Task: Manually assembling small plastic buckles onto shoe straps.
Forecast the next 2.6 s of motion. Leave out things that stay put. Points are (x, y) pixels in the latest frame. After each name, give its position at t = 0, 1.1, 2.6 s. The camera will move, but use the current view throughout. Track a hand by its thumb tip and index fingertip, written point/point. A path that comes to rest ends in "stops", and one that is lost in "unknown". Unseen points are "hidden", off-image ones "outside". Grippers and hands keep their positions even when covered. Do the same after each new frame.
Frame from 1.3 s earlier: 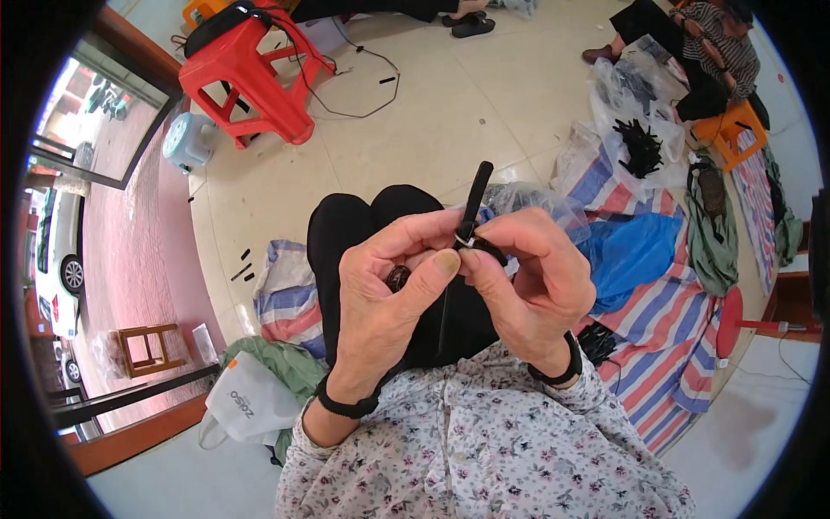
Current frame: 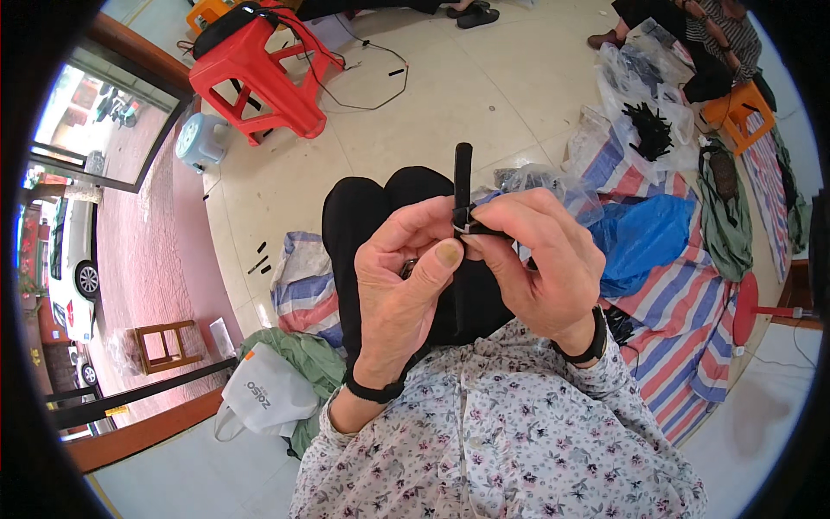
small shiny buckle: (463, 226) (456, 237) (459, 242)
bunch of small dark buckles: (409, 269) (407, 288) (410, 287)
right hand: (475, 231)/(491, 209) (470, 238)/(480, 217) (470, 243)/(478, 221)

